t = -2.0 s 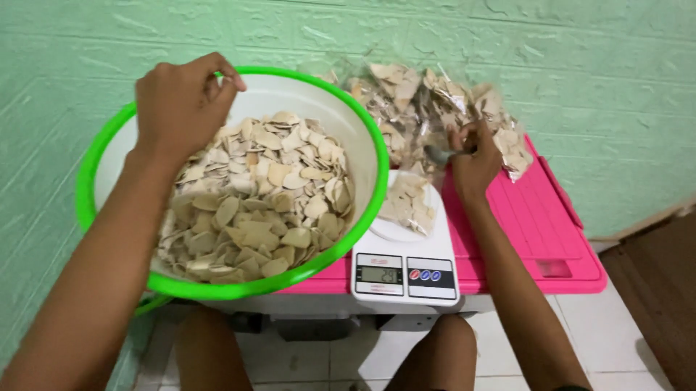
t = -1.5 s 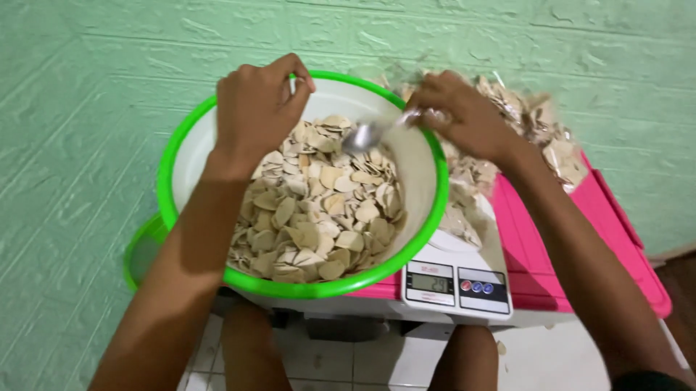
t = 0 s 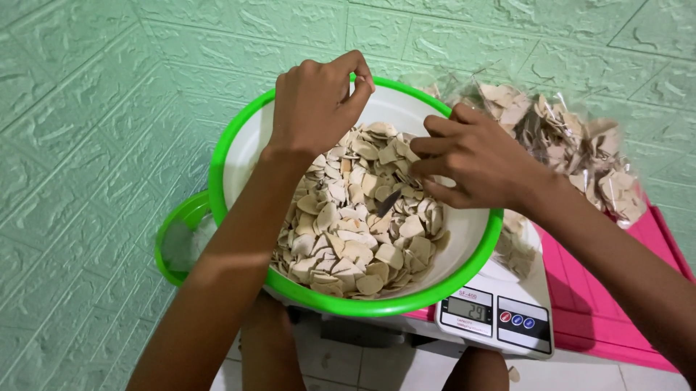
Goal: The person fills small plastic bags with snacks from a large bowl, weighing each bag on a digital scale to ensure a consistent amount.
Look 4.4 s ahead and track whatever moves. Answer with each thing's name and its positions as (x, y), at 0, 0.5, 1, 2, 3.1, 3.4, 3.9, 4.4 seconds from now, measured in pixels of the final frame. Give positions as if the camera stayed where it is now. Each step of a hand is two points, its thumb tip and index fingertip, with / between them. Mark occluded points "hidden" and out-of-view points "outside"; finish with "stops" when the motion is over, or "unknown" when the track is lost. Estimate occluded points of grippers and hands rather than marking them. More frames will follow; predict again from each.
metal spoon: (394, 198) (397, 208) (410, 213) (386, 182) (336, 153) (342, 148) (342, 150) (331, 159)
left hand: (359, 80)/(363, 89) (359, 81)/(363, 90) (356, 79)/(362, 90) (353, 75)/(357, 84) (351, 68)/(354, 79) stops
right hand: (420, 183)/(421, 177) (418, 199)/(435, 194) (432, 199)/(443, 198) (405, 159)/(417, 163) (363, 141)/(369, 153) (368, 129)/(388, 146) (368, 136)/(371, 134) (356, 142)/(368, 152)

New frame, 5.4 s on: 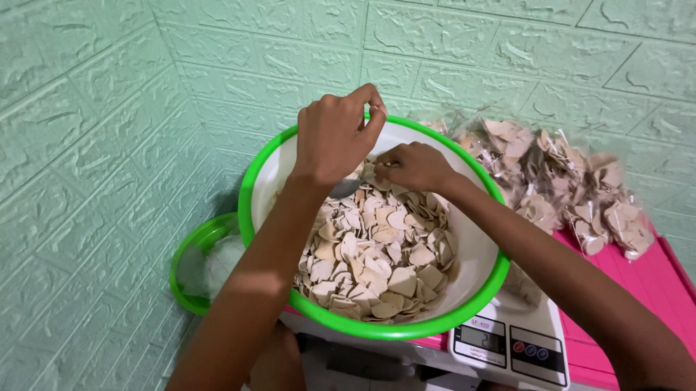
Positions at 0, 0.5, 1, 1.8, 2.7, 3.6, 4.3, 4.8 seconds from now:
metal spoon: (349, 187) (347, 190) (355, 189) (356, 190) (542, 197) (562, 229) (602, 195) (583, 210)
left hand: (370, 107)/(373, 115) (371, 110)/(373, 116) (372, 111)/(372, 118) (267, 77)/(270, 85) (332, 82)/(349, 90) (326, 98)/(339, 111) (320, 96)/(330, 109) (319, 100)/(331, 111)
right hand: (372, 172)/(383, 181) (365, 179)/(369, 180) (372, 172)/(378, 183) (380, 173)/(376, 180) (604, 182)/(579, 202) (611, 230)/(590, 227) (641, 227)/(632, 221) (588, 244)/(590, 239)

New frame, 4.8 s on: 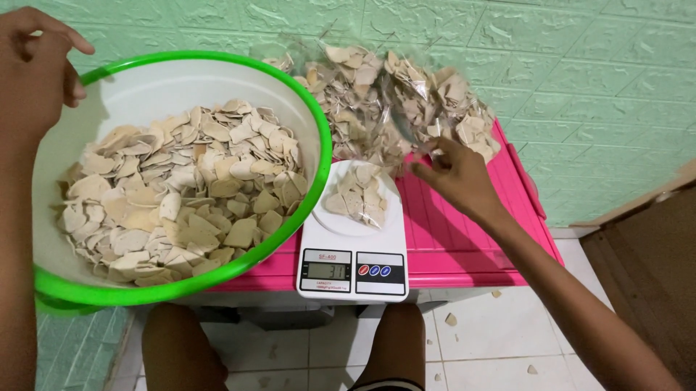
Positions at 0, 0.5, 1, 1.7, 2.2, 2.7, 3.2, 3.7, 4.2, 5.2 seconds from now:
metal spoon: (407, 130) (373, 150) (378, 156) (395, 136) (380, 140) (377, 125) (438, 77) outside (337, 85) (159, 78)
filled clear bag of chips: (359, 195) (361, 190) (356, 195) (356, 195) (356, 195) (359, 194) (381, 139) (384, 75) (336, 117) hidden
left hand: (56, 37)/(85, 52) (51, 35)/(84, 52) (54, 43)/(89, 55) (52, 37)/(88, 53) (48, 43)/(87, 52) (48, 42)/(88, 51) (52, 35)/(88, 50) (46, 34)/(85, 48) (43, 31)/(85, 45) outside
right hand: (413, 164)/(418, 160) (385, 167)/(385, 171) (392, 167)/(393, 155) (423, 126)/(413, 124) (407, 136)/(413, 152) (397, 137)/(408, 155) (415, 120)/(410, 119) (420, 37)/(419, 38) (353, 118)/(344, 119) (172, 94)/(191, 77)

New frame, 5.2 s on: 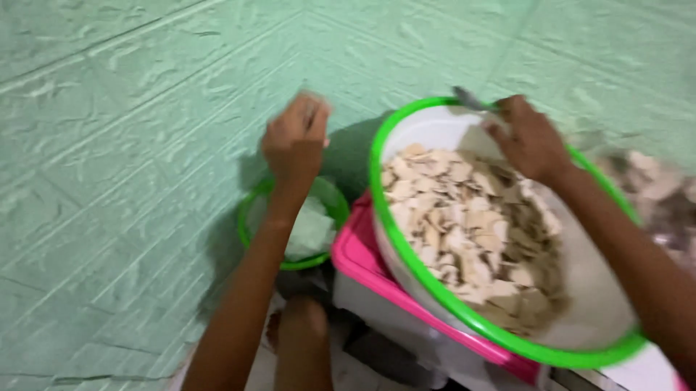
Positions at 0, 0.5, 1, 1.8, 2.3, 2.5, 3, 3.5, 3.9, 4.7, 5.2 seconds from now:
metal spoon: (476, 103) (469, 107) (483, 111) (535, 99) (539, 92) (526, 95) (519, 160) (513, 215) (489, 182) (485, 216) (509, 195)
small clear plastic bag: hidden (290, 220) (298, 204) (441, 8) (485, 60) (503, 89) (448, 63) (451, 65) (452, 67) (455, 75) (449, 74)
left hand: (322, 107)/(319, 125) (296, 235)/(283, 224) (294, 188)/(287, 187) outside (478, 47)/(451, 34) (523, 67)/(501, 13) (432, 23)/(430, 26) (427, 24)/(419, 39) (431, 23)/(419, 42) (437, 31)/(426, 44) (425, 30)/(417, 48)
right hand: (487, 123)/(501, 111) (480, 124)/(493, 108) (493, 129)/(513, 116) (586, 120)/(570, 126) (555, 128)/(574, 110) (548, 128)/(583, 115) (585, 181)/(571, 165) (539, 177)/(538, 180) (529, 162)/(522, 160) (488, 212)/(477, 212) (531, 180)/(512, 182)

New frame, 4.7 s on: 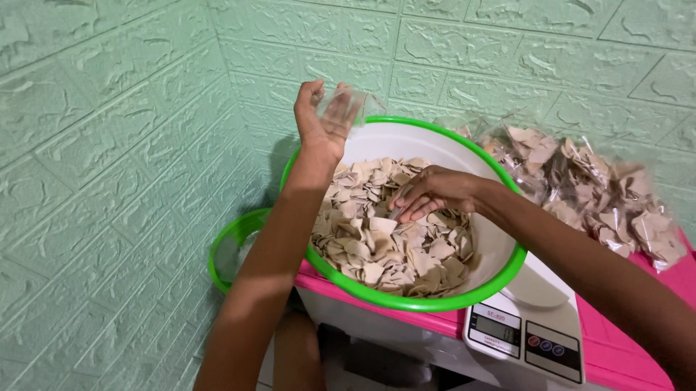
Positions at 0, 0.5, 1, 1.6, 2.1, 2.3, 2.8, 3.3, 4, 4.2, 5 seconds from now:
metal spoon: (398, 209) (414, 188) (421, 107) (449, 125) (463, 224) (455, 222) (420, 230) (441, 170) (434, 130) (414, 195) (402, 227)
left hand: (322, 82)/(320, 92) (314, 83)/(316, 96) (319, 91)/(325, 97) (305, 94)/(322, 101) (305, 89)/(318, 103) (307, 88)/(320, 101) (312, 87)/(321, 101) (313, 90)/(323, 101) (313, 95)/(325, 104) (313, 93)/(324, 105) (315, 89)/(326, 102)
right hand: (396, 204)/(394, 208) (423, 173)/(416, 178) (464, 92)/(451, 92) (486, 91)/(472, 99) (467, 200)/(465, 205) (460, 207)/(455, 211) (431, 214)/(434, 218) (466, 148)/(458, 158) (481, 93)/(468, 106) (439, 174)/(430, 173) (421, 207)/(417, 212)

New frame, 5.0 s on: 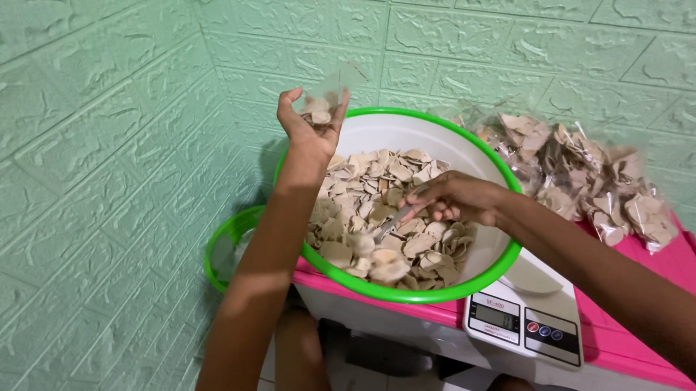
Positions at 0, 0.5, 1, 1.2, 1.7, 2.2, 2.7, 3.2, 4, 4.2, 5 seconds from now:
metal spoon: (391, 223) (425, 129) (400, 70) (416, 129) (384, 196) (372, 222) (407, 145) (400, 67) (416, 223) (405, 229) (404, 78)
small clear plastic bag: (326, 99) (329, 99) (333, 103) (332, 100) (329, 101) (329, 101) (333, 104) (339, 105) (333, 103) (333, 103) (345, 108)
left hand: (298, 84)/(311, 98) (298, 89)/(312, 102) (306, 98)/(322, 102) (300, 90)/(321, 102) (297, 88)/(319, 101) (297, 87)/(320, 98) (301, 91)/(324, 98) (312, 96)/(332, 92) (301, 91)/(326, 96) (301, 89)/(327, 94) (320, 95)/(342, 98)
right hand: (410, 202)/(406, 207) (464, 107)/(453, 114) (452, 34)/(440, 41) (449, 96)/(432, 97) (390, 184)/(380, 188) (388, 196)/(383, 205) (440, 124)/(428, 133) (444, 45)/(433, 46) (423, 207)/(425, 218) (420, 204)/(423, 217) (454, 59)/(445, 65)

